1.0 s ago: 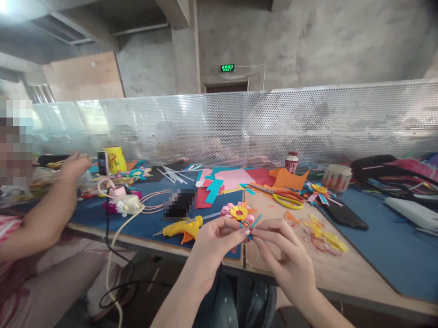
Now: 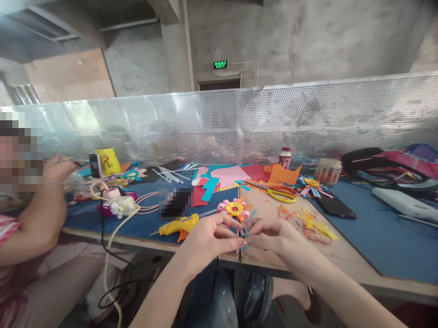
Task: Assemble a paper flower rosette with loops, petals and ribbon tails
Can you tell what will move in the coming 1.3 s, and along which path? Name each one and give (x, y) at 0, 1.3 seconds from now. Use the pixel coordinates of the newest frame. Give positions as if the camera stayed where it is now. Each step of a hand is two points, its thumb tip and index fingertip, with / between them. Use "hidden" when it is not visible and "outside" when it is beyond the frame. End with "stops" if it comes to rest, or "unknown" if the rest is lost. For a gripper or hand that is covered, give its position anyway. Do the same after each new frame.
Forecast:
small blue paper strip: (244, 239) (176, 210)
left hand: (247, 243)/(242, 231) (175, 208)/(177, 206)
right hand: (246, 239)/(248, 243) (194, 224)/(207, 232)

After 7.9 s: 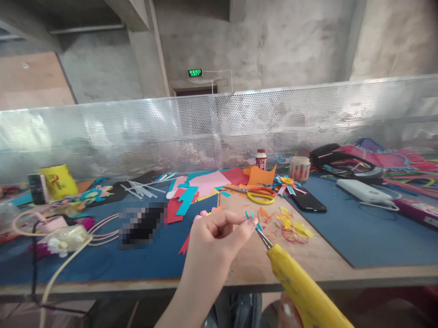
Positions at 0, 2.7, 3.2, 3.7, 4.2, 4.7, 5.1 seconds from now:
yellow hot glue gun: hidden hidden hidden (296, 239) (299, 251) stops
small blue paper strip: (254, 221) (223, 220) (241, 226) (251, 226) (260, 226) stops
left hand: (252, 220)/(250, 234) (222, 212)/(214, 230) (242, 221)/(233, 237) (253, 221)/(247, 233) (263, 223)/(258, 231) (265, 225)/(258, 237) (262, 222)/(258, 234)

